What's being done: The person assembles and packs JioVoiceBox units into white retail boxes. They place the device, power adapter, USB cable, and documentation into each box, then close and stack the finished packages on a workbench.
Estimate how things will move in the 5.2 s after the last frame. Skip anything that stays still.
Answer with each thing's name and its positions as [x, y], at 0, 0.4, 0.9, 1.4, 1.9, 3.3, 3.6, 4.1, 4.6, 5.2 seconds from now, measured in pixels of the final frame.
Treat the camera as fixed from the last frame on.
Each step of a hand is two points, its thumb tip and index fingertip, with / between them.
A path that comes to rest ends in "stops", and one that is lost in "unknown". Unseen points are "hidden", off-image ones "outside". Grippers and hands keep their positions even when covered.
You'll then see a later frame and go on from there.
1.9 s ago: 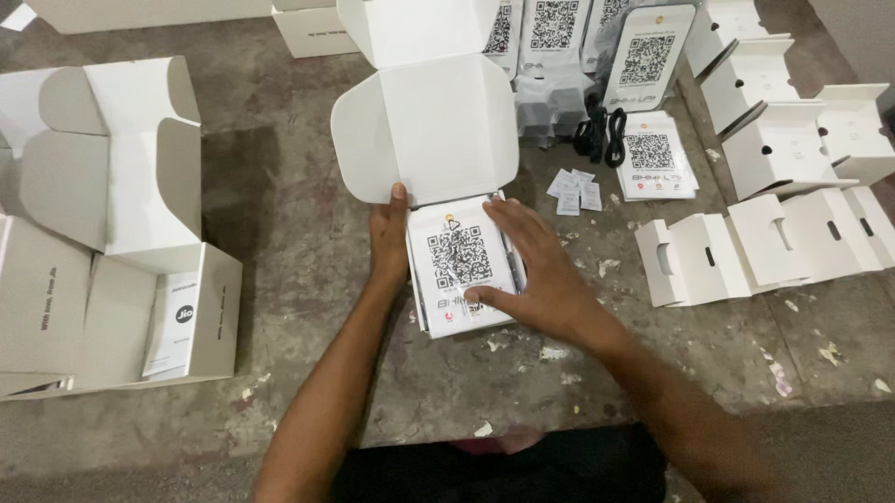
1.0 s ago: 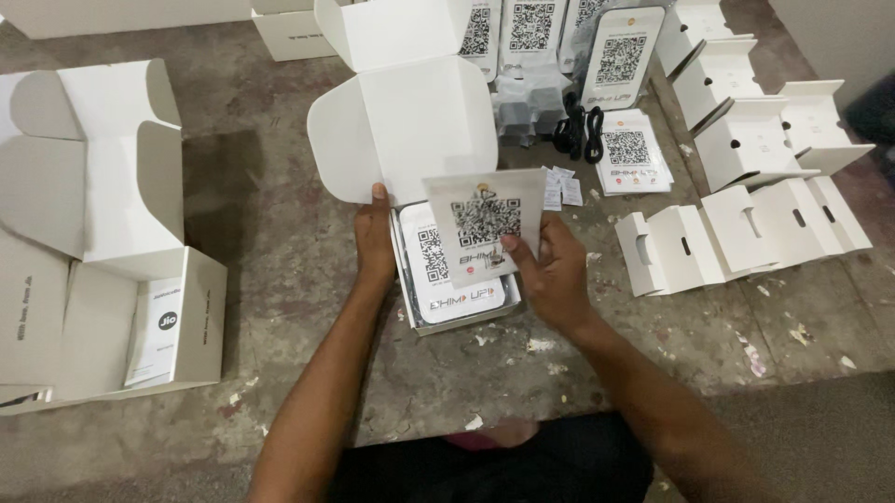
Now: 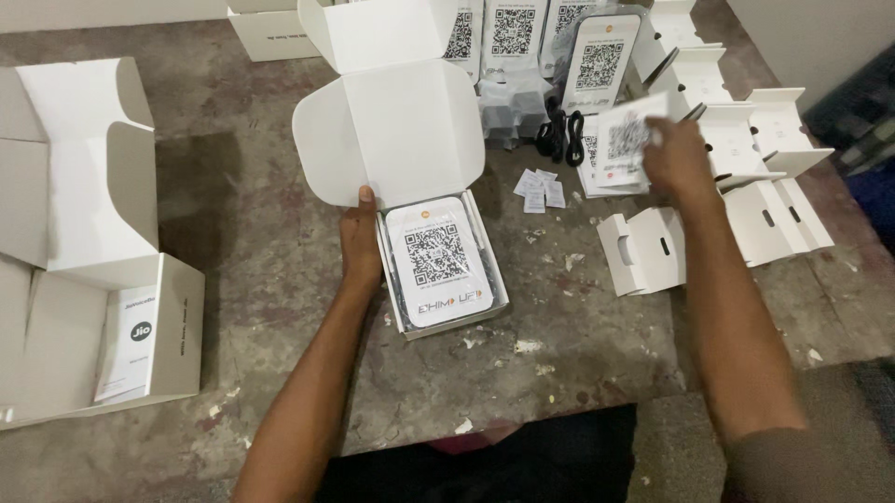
white retail box with hinged lid: [425, 210] [422, 211] [426, 210] [427, 210] [424, 212] [383, 214] [337, 207] [311, 202] [306, 208] [306, 208]
QR code card: [628, 140] [603, 144] [597, 144] [608, 151] stops
JioVoiceBox device in plastic wrap: [438, 260] [438, 260] [438, 260] [428, 262] [430, 264] [459, 263] [504, 208] [484, 213] [488, 210] [498, 210]
left hand: [364, 187]/[391, 221] [360, 190]/[391, 207] [362, 191]/[390, 220] [360, 192]/[394, 218] [358, 191]/[393, 215] [322, 186]/[356, 204] [269, 178]/[309, 192] [213, 175]/[228, 175] [470, 214]/[466, 166] [494, 197]/[486, 155]
right hand: [651, 150]/[652, 124] [579, 179]/[613, 149] [577, 182]/[592, 132] [436, 251]/[447, 215] [410, 253]/[447, 195] [486, 233]/[494, 196] [524, 175]/[540, 147] [500, 193]/[508, 155] [498, 185]/[497, 177] [509, 181]/[518, 158]

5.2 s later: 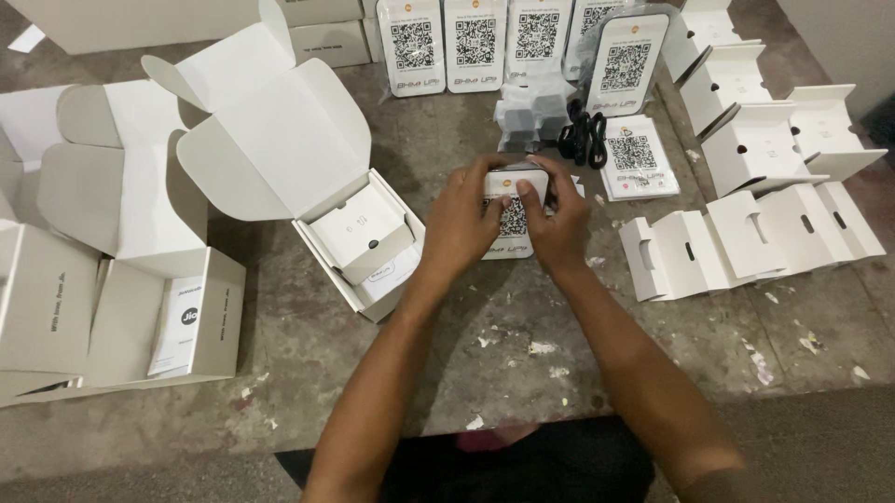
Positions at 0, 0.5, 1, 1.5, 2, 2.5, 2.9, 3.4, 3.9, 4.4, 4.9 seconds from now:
white retail box with hinged lid: [336, 210] [336, 210] [336, 210] [336, 210] [336, 210] [348, 207] [366, 198] [363, 205] [358, 210] [364, 199] [359, 199]
JioVoiceBox device in plastic wrap: [512, 211] [513, 212] [461, 104] [473, 85] stops
white cardboard insert with round holes: [359, 232] [359, 232] [359, 232] [359, 232] [359, 232] [359, 232] [359, 232] [355, 232] [346, 200] [488, 182] [724, 68]
left hand: [508, 199]/[500, 159] [514, 217]/[495, 163] [454, 103]/[433, 62] [463, 84]/[451, 36] [461, 147]/[458, 96] [328, 221]/[279, 197] [329, 218]/[303, 198] [318, 209]/[325, 205] [306, 207]/[323, 206] stops
right hand: [523, 184]/[533, 162] [535, 179]/[522, 180] [556, 167]/[555, 149] [518, 180]/[524, 160] [511, 183]/[517, 163] [481, 205]/[483, 191] [418, 238]/[418, 213] [382, 258]/[382, 232] [386, 254]/[401, 198] [547, 197]/[487, 176] [741, 99]/[784, 54]

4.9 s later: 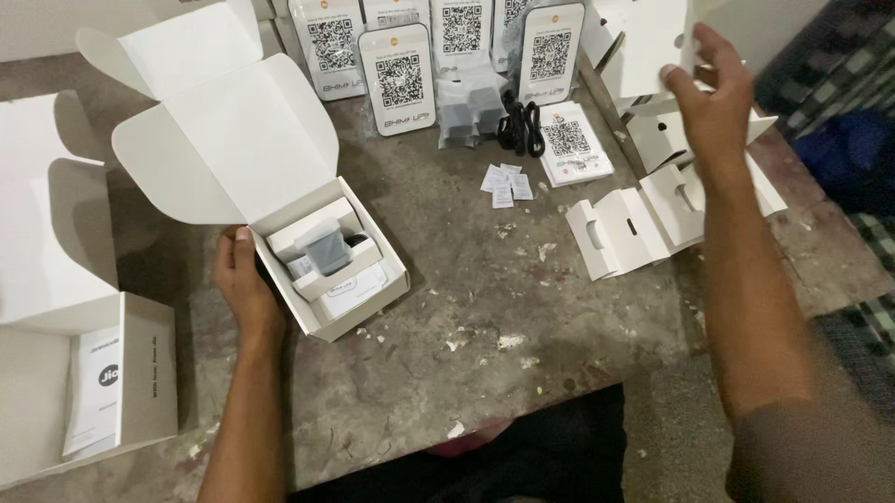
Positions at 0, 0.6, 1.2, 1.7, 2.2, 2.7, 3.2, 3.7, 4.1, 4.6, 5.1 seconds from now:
white retail box with hinged lid: [298, 214] [301, 215] [314, 217] [335, 220] stops
white cardboard insert with round holes: [652, 49] [681, 88] [594, 108] stops
wrapped power adapter: [327, 251] [327, 251] [327, 251] [349, 266] [352, 275] [395, 249] [433, 192] [453, 97] [440, 100] stops
left hand: [242, 232]/[256, 229] [243, 233]/[257, 231] [270, 231]/[272, 225] [295, 233]/[297, 231] stops
right hand: [664, 79]/[695, 33] [673, 104]/[707, 73] [568, 151]/[568, 136] [361, 294]/[334, 249] [358, 297]/[335, 269] [406, 261]/[381, 222] [429, 218]/[432, 156] [454, 121]/[435, 79] [445, 128]/[430, 84] [335, 274]/[331, 266] [334, 259]/[338, 246]

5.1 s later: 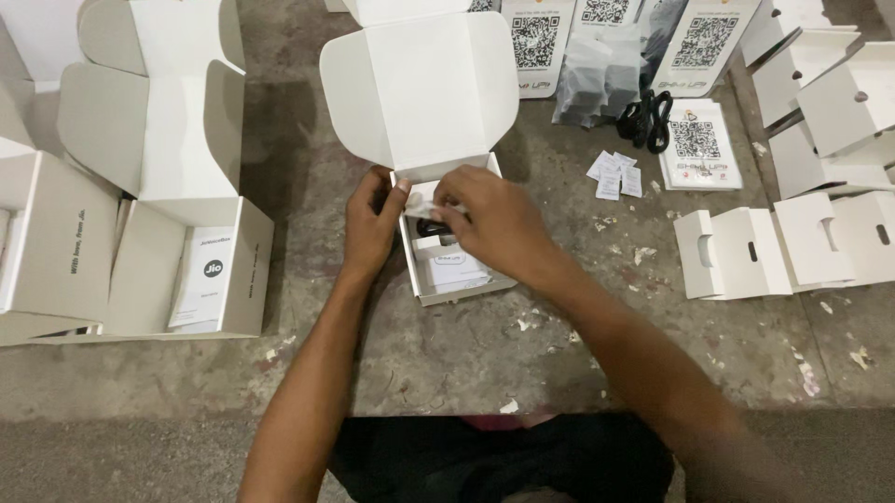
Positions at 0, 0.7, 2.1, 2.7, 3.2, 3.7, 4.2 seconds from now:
small white sachet: [422, 208] [624, 171] [612, 176] stops
coiled black USB cable: [434, 228] [434, 228] [433, 228] [663, 102] [650, 113] stops
right hand: [440, 216]/[447, 204] [622, 173]/[627, 161] [456, 226]/[447, 217] [665, 112]/[667, 105] [671, 122]/[674, 112] [611, 143]/[611, 131] [471, 264]/[469, 238]

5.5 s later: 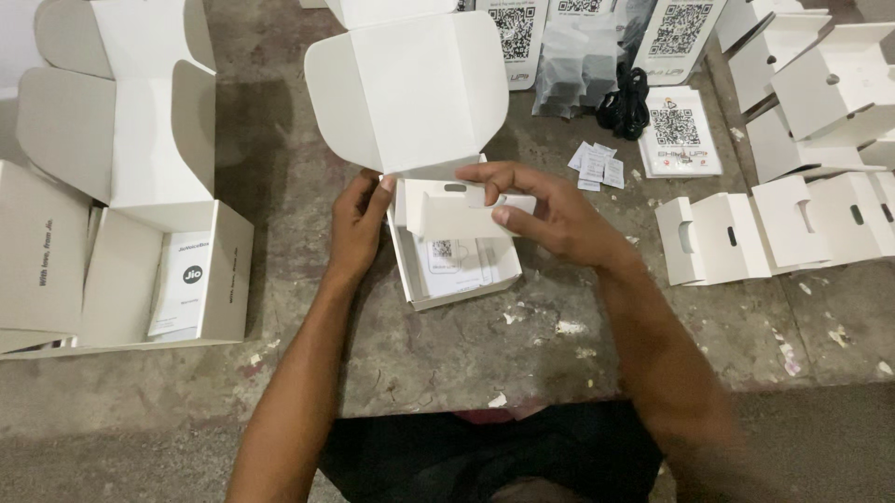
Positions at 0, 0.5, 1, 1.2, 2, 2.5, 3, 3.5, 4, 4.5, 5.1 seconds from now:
folded cardboard insert with slot: [459, 208] [547, 142] [596, 170] [596, 170] [601, 233] [600, 237] [785, 216] [741, 225] [732, 231] stops
small white sachet: hidden hidden hidden hidden [610, 194] [610, 194] [610, 194] [610, 194] [610, 194] [582, 175] [581, 172]
right hand: [497, 216]/[492, 211] [597, 170]/[525, 145] [581, 240]/[570, 248] [604, 242]/[607, 232] [551, 279]/[585, 232] [601, 283]/[619, 219] [744, 252]/[817, 228] [691, 261]/[762, 235] [613, 273]/[630, 260] [569, 210]/[576, 193] [460, 298]/[421, 208]

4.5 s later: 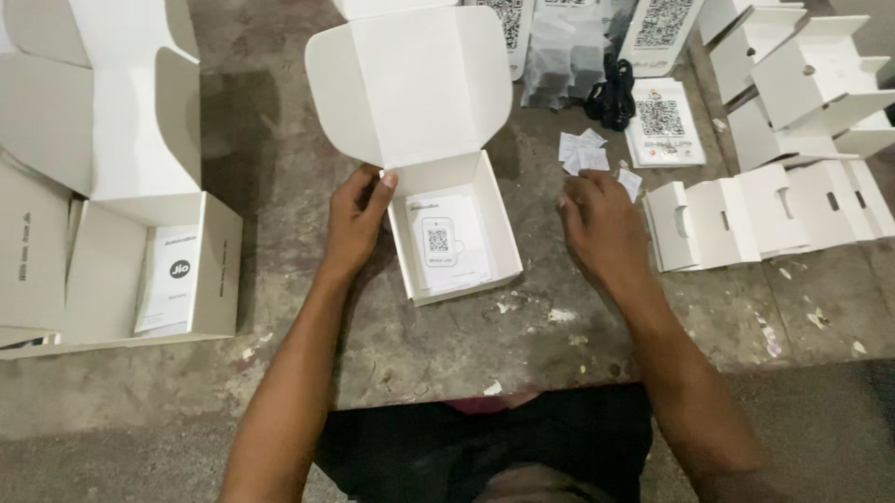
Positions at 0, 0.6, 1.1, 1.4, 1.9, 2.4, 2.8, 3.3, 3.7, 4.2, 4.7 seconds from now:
white retail box with hinged lid: [436, 175] [430, 175] [430, 177] [431, 166] [460, 175] stops
JioVoiceBox leaflet with QR picture: [442, 240] [434, 246] [426, 250] [442, 212] [446, 201] [412, 179] [409, 180] [409, 181] [411, 179] [480, 182] [454, 210]
white Jio booklet: hidden hidden hidden hidden hidden hidden hidden hidden hidden [419, 205] [436, 263]
small white sachet: hidden hidden hidden [454, 284] [454, 284] [454, 284] [447, 290] [559, 179] [597, 155] [588, 183] [588, 183]
left hand: [390, 177]/[395, 172] [386, 183]/[390, 171] [387, 184]/[389, 173] [388, 178]/[391, 176] [437, 227]/[424, 195] [414, 205]/[404, 194] [412, 204]/[401, 194] [414, 201]/[403, 195] [394, 209]/[398, 193] [429, 223]/[428, 208] [421, 223]/[432, 215]
right hand: [563, 200]/[569, 183] [455, 289]/[415, 200] [443, 286]/[421, 214] [440, 227]/[425, 170] [450, 213]/[470, 126] [460, 331]/[452, 274] [449, 320]/[447, 295] [552, 191]/[550, 165] [600, 154]/[611, 128] [470, 207]/[477, 178] [467, 212]/[488, 134]

